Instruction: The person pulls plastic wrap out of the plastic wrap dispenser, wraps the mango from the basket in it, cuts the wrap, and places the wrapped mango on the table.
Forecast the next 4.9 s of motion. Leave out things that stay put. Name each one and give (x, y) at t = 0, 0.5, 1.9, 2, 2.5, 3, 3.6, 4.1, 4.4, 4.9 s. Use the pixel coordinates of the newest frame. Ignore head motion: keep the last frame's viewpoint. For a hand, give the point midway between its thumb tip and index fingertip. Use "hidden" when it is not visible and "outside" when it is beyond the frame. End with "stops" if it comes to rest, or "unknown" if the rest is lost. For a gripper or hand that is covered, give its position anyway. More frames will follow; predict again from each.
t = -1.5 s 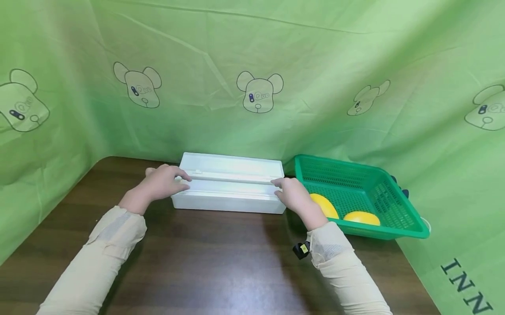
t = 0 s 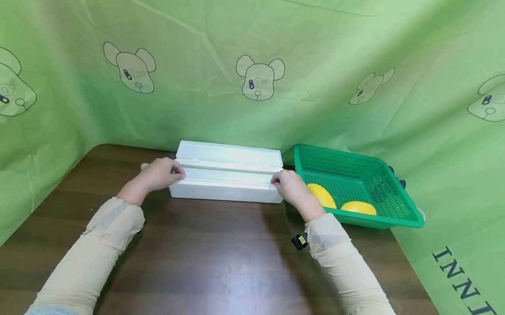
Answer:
clear plastic wrap sheet: (229, 179) (230, 177) (230, 167) (230, 167) (230, 168) (232, 175) (229, 207) (227, 220) stops
left hand: (187, 177) (187, 172) (179, 154) (178, 153) (174, 153) (168, 162) (165, 222) (171, 242) stops
right hand: (278, 183) (281, 181) (293, 165) (294, 164) (301, 162) (308, 172) (301, 221) (290, 250) (284, 251) (281, 250)

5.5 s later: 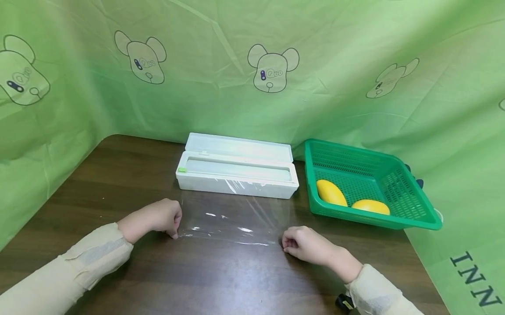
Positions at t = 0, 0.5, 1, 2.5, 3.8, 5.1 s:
yellow mango: (331, 194) (331, 194) (331, 194) (330, 191) (305, 173) (228, 202)
right hand: (291, 251) (300, 239) (331, 195) (335, 191) (308, 174) (233, 205)

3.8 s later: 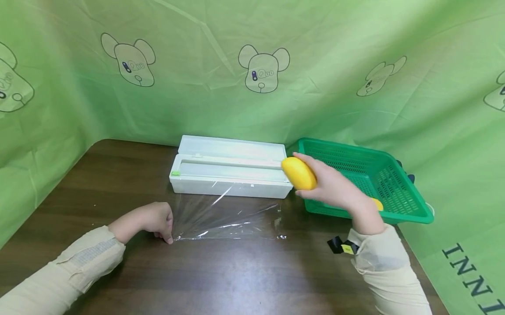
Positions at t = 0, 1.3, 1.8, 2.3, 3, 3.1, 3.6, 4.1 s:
yellow mango: (299, 173) (223, 204) (224, 215) stops
left hand: (171, 242) (171, 241) (171, 241) (171, 238) (182, 230) (186, 231) (176, 233) (178, 220)
right hand: (302, 173) (228, 207) (232, 216) stops

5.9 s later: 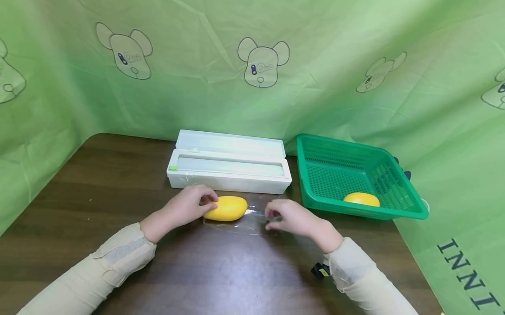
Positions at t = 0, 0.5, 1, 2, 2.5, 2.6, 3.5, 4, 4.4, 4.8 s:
yellow mango: (226, 208) (226, 209) (227, 210) (227, 210) (227, 209) (226, 208) (228, 205) (228, 201) stops
clear plastic wrap sheet: (239, 212) (241, 214) (238, 208) (229, 205) (228, 205) (228, 204) (229, 201) (229, 197) stops
left hand: (220, 206) (222, 209) (222, 209) (225, 206) (228, 209) (229, 211) (226, 206) (228, 197) (229, 192) (229, 191)
right hand: (272, 225) (283, 231) (273, 209) (245, 206) (237, 210) (238, 208) (242, 204) (245, 196) stops

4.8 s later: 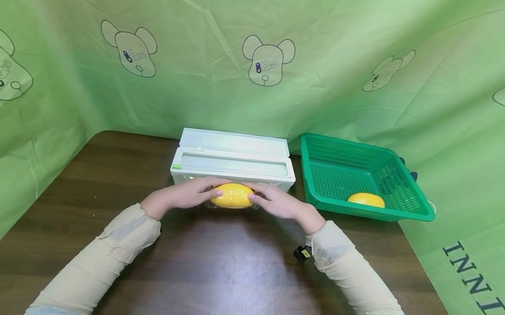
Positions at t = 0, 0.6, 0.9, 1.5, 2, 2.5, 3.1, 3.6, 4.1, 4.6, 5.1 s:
yellow mango: (232, 196) (232, 192) (231, 189) (229, 187) (229, 186) (232, 186) (232, 186) (232, 185) (231, 187) (231, 190) (231, 192)
left hand: (232, 190) (231, 183) (230, 181) (225, 178) (224, 182) (231, 184) (227, 181) (222, 182) (224, 187) (222, 191) (221, 194)
right hand: (250, 192) (253, 187) (239, 203) (241, 188) (240, 187) (241, 186) (247, 184) (248, 186) (249, 188) (248, 191) (248, 194)

